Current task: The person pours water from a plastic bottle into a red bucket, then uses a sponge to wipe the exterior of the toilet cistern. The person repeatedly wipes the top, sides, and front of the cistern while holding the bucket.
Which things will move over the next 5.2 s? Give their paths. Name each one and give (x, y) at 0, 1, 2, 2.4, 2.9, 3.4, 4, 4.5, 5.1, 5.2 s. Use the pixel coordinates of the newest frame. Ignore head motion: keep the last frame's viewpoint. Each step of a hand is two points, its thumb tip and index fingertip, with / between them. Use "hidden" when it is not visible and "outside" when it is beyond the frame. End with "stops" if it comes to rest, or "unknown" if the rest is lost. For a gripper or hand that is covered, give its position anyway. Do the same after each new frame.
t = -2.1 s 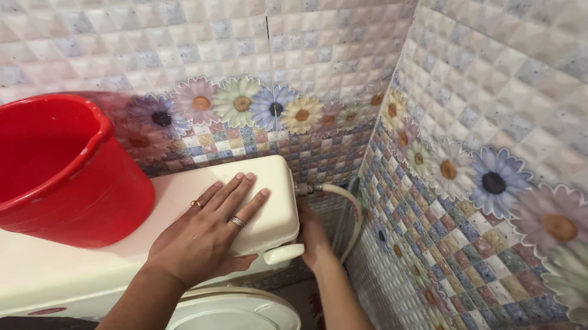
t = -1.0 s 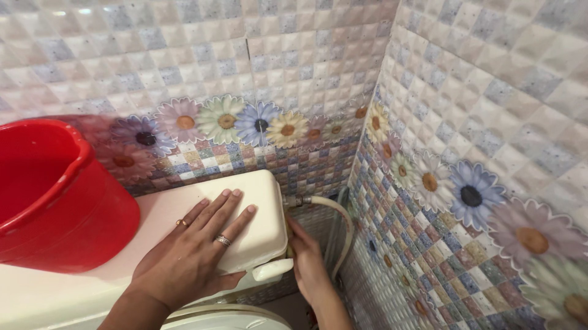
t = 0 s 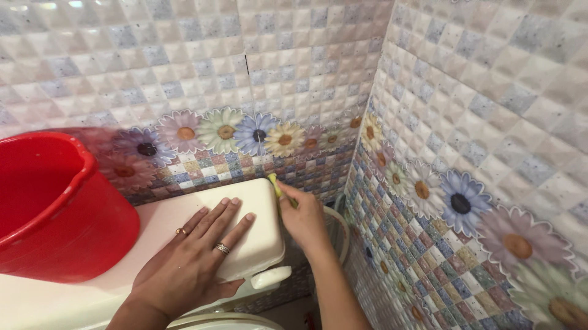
yellow sponge: (278, 188) (278, 193) (224, 244) (68, 310) (79, 309) outside outside outside outside outside
left hand: (248, 282)/(253, 213) (240, 290)/(251, 212) (205, 301)/(189, 245) outside/(11, 300) outside outside outside outside outside outside
right hand: (281, 196)/(277, 180) (281, 201)/(277, 186) (242, 269)/(220, 239) outside/(60, 328) outside/(64, 322) outside outside outside outside outside

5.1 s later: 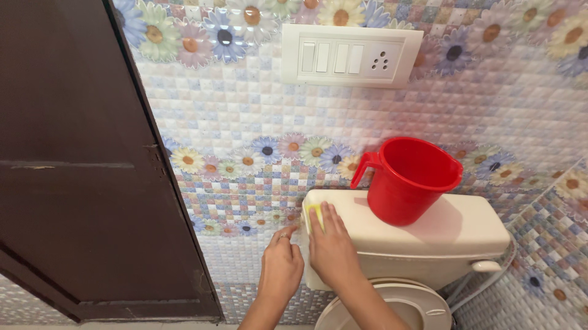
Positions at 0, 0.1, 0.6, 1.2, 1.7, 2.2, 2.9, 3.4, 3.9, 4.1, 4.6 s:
yellow sponge: (313, 214) (313, 203) (356, 233) (350, 231) (380, 235) (460, 243) (479, 240) (427, 240) (417, 238) (441, 238) (418, 238)
left hand: (290, 244)/(294, 228) (293, 244)/(295, 226) (330, 250)/(329, 213) (321, 236)/(326, 207) (322, 234)/(327, 207) (325, 239)/(329, 207) (368, 243)/(371, 216) (365, 239)/(366, 215) stops
right hand: (312, 236)/(316, 209) (308, 224)/(315, 198) (364, 251)/(356, 227) (368, 248)/(354, 226) (386, 251)/(381, 229) (461, 257)/(464, 229) (477, 256)/(478, 229) (434, 260)/(428, 236) (427, 254)/(421, 231) (448, 259)/(441, 234) (427, 256)/(423, 227)

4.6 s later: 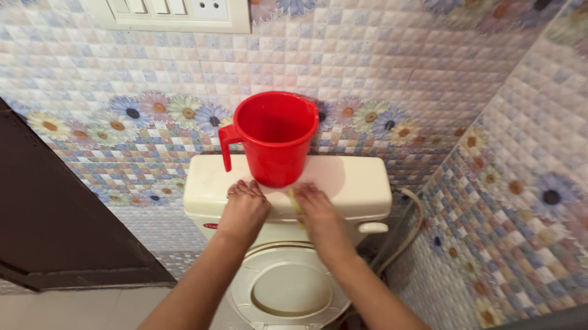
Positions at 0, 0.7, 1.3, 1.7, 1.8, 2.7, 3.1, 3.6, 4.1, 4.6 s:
red plastic mug: (277, 138) (277, 138) (277, 138) (277, 138) (277, 138) (182, 108) (148, 91) (247, 122) (322, 124) (320, 147)
yellow sponge: (296, 203) (317, 167) (328, 182) (316, 178) (335, 186) (320, 154) (324, 157) (329, 160) (280, 165) (222, 171)
left hand: (248, 203)/(250, 179) (246, 207)/(249, 179) (247, 210)/(248, 180) (241, 212)/(242, 184) (239, 206)/(235, 195) (117, 74)/(141, 85) (70, 62)/(99, 65) (198, 94)/(211, 93) (286, 98)/(293, 105) (285, 110)/(281, 122)
right hand: (306, 221)/(300, 191) (320, 184)/(326, 162) (329, 195)/(332, 167) (313, 194)/(323, 164) (327, 197)/(336, 165) (309, 156)/(326, 157) (172, 161)/(185, 140) (330, 175)/(328, 163) (267, 197)/(275, 178) (204, 201)/(214, 172)

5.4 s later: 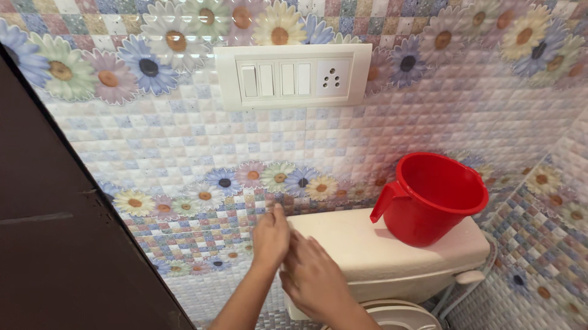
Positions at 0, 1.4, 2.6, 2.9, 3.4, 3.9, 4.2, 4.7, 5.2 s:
yellow sponge: hidden (322, 251) (294, 260) (361, 250) (404, 258) (429, 252) (440, 259) (475, 252) (454, 260)
left hand: (278, 207)/(280, 219) (311, 267)/(297, 222) (272, 242)/(274, 234) (321, 290)/(307, 232) (341, 296)/(331, 225) (347, 282)/(334, 224) (350, 280)/(338, 224) stops
right hand: (285, 276)/(284, 248) (327, 277)/(322, 244) (286, 278)/(291, 247) (355, 270)/(355, 242) (413, 277)/(407, 250) (428, 274)/(425, 248) (429, 279)/(445, 258) (473, 256)/(495, 244) (451, 266)/(472, 249)

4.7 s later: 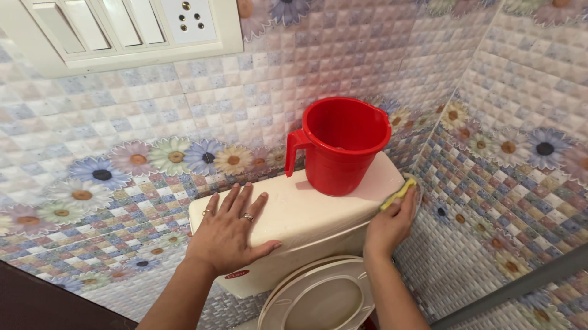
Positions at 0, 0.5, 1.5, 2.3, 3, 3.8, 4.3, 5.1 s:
yellow sponge: (398, 194) (380, 205) (339, 218) (378, 162) (404, 174) (279, 195) (258, 210) (268, 198)
left hand: (278, 244)/(264, 191) (278, 244)/(263, 192) (281, 244)/(265, 191) (280, 246)/(265, 194) (277, 233)/(265, 194) (250, 216)/(254, 197) (241, 218)/(236, 184) (142, 245)/(157, 224)
right hand: (397, 198)/(414, 183) (377, 211)/(395, 191) (328, 229)/(350, 209) (380, 166)/(377, 155) (381, 186)/(384, 168) (276, 214)/(277, 189) (262, 238)/(253, 209) (260, 218)/(261, 191)

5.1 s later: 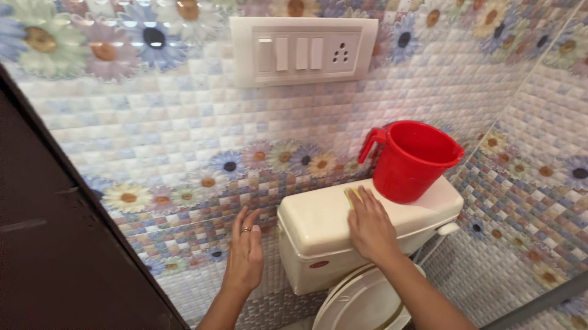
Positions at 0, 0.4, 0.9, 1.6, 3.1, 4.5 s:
yellow sponge: (354, 196) (301, 220) (289, 220) (359, 229) (402, 227) (426, 233)
left hand: (255, 226)/(258, 212) (252, 229)/(255, 222) (251, 228)/(256, 221) (336, 239)/(330, 214) (368, 249)/(361, 197) (369, 236)/(362, 198)
right hand: (348, 212)/(346, 191) (299, 248)/(293, 222) (289, 246)/(279, 221) (348, 246)/(362, 222) (395, 237)/(417, 225) (420, 239)/(420, 232)

